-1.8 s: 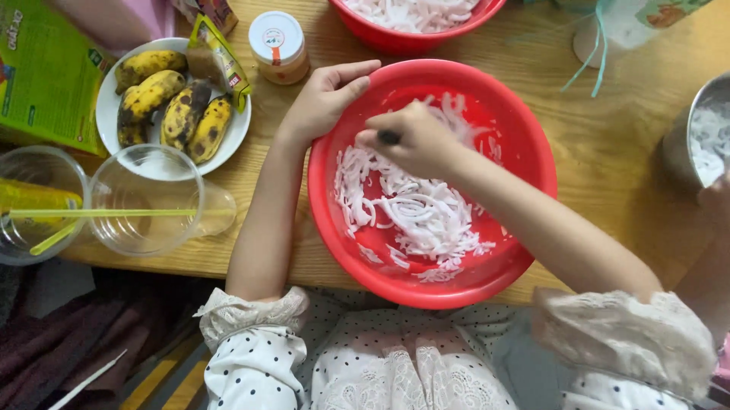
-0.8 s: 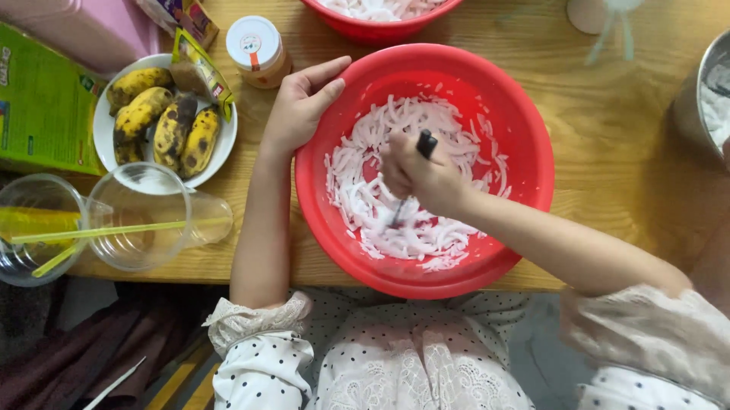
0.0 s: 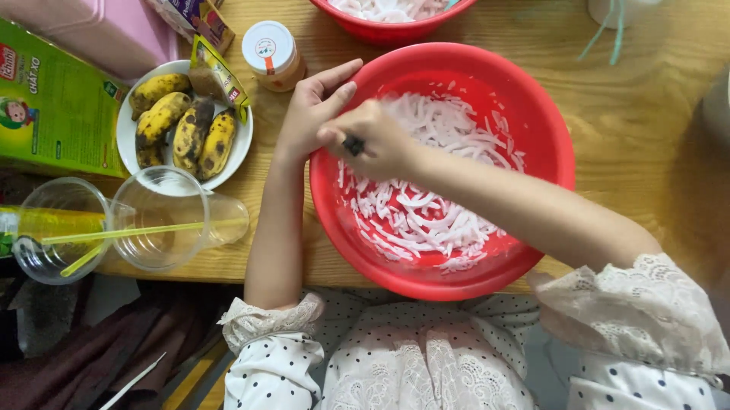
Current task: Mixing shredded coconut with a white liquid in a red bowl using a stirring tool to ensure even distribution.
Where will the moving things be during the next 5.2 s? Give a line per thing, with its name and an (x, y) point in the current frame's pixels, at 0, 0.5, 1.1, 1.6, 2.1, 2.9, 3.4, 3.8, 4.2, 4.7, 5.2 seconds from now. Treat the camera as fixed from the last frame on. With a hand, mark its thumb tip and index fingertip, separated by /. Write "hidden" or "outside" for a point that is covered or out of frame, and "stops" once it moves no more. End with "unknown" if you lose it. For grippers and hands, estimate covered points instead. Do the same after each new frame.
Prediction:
pair of black chopsticks: (358, 145) (435, 178) (497, 120) (373, 134) (451, 169) (436, 117) (353, 145) (422, 104) (385, 132) (434, 171) (406, 108)
right hand: (329, 133)/(354, 153) (393, 132)/(389, 161) (480, 69)/(481, 124) (362, 93)/(366, 144) (423, 109)/(432, 157) (403, 104)/(425, 149) (324, 132)/(341, 160) (391, 89)/(425, 127) (384, 76)/(385, 129) (414, 105)/(430, 153) (374, 90)/(390, 116)

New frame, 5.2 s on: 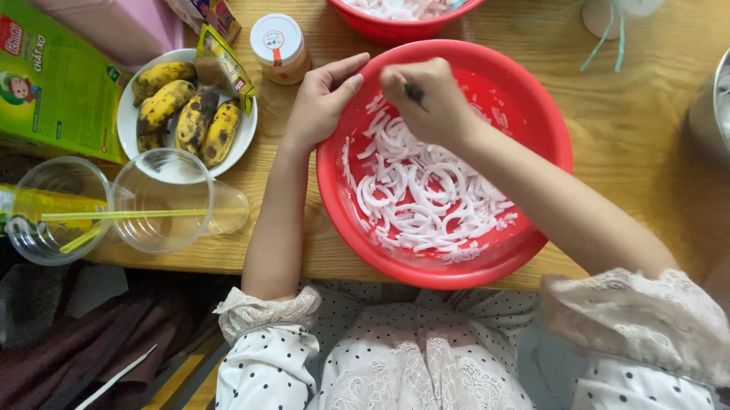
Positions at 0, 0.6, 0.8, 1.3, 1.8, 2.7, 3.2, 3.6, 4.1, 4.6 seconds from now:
pair of black chopsticks: (416, 97) (395, 156) (394, 127) (517, 172) (516, 139) (466, 155) (525, 126) (508, 190) (509, 203) (494, 179)
right hand: (388, 76)/(399, 106) (376, 90)/(384, 143) (379, 70)/(383, 124) (499, 157)/(489, 172) (491, 119)/(487, 145) (441, 148)/(436, 165) (500, 116)/(495, 119) (480, 178)/(476, 196) (483, 197)/(478, 212) (463, 180)/(457, 182)

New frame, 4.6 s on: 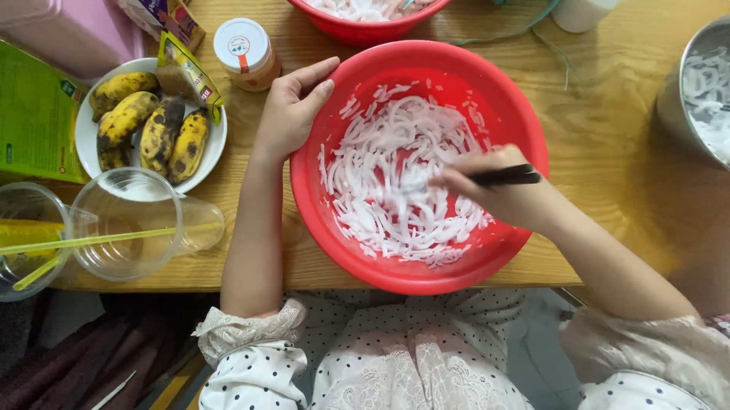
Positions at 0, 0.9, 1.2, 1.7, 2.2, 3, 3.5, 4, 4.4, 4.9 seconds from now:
pair of black chopsticks: (473, 180) (440, 205) (519, 183) (443, 134) (442, 172) (487, 182) (501, 142) (417, 206) (448, 223) (471, 155)
right hand: (443, 183)/(437, 184) (412, 210)/(409, 218) (491, 180)/(487, 193) (418, 137)/(415, 131) (413, 185)/(407, 179) (455, 182)/(453, 182) (474, 134)/(481, 154) (386, 215)/(387, 220) (421, 236)/(408, 240) (436, 164)/(471, 170)

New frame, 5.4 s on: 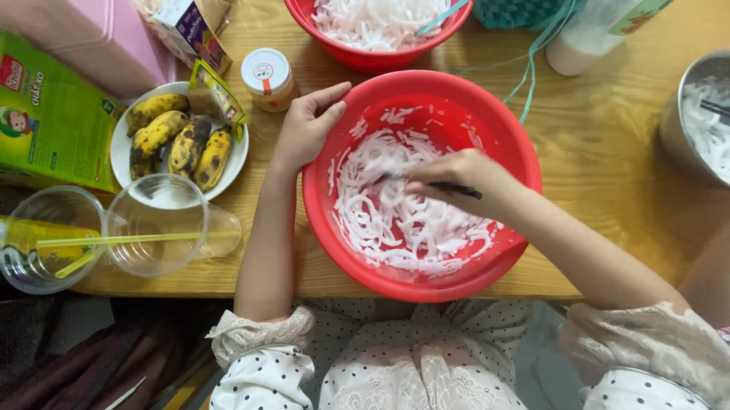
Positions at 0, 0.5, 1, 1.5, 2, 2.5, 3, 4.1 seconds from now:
pair of black chopsticks: (431, 184) (443, 212) (476, 211) (477, 238) (451, 145) (439, 202) (495, 186) (412, 194)
right hand: (409, 195)/(410, 193) (415, 221)/(420, 223) (448, 213)/(453, 216) (446, 251)/(446, 250) (427, 151)/(432, 151) (410, 214)/(411, 215) (462, 186)/(459, 190) (385, 201)/(379, 206)

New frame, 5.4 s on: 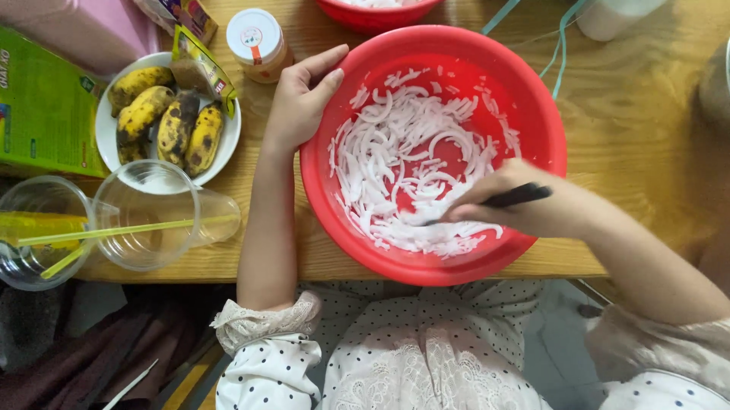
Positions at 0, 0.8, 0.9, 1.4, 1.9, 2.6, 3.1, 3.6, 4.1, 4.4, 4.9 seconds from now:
pair of black chopsticks: (487, 205) (482, 192) (519, 174) (403, 168) (453, 179) (443, 180) (484, 113) (467, 183) (492, 151) (414, 167) (496, 162)
right hand: (456, 216)/(445, 212) (448, 203)/(444, 210) (482, 182)/(479, 190) (378, 182)/(366, 177) (423, 192)/(435, 194) (413, 184)/(404, 178) (449, 103)/(445, 114) (431, 191)/(436, 210) (458, 165)/(472, 171) (387, 176)/(380, 181) (460, 170)/(463, 177)

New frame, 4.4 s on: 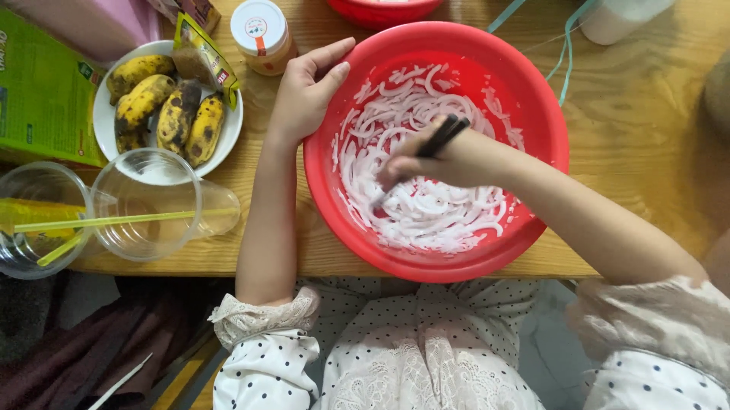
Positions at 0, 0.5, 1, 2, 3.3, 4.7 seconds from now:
pair of black chopsticks: (419, 162) (500, 159) (476, 122) (473, 146) (412, 150) (428, 146)
right hand: (391, 169)/(383, 175) (464, 165)/(466, 173) (440, 131)/(434, 124) (442, 158)/(457, 163) (382, 152)/(375, 162) (399, 154)/(390, 155)

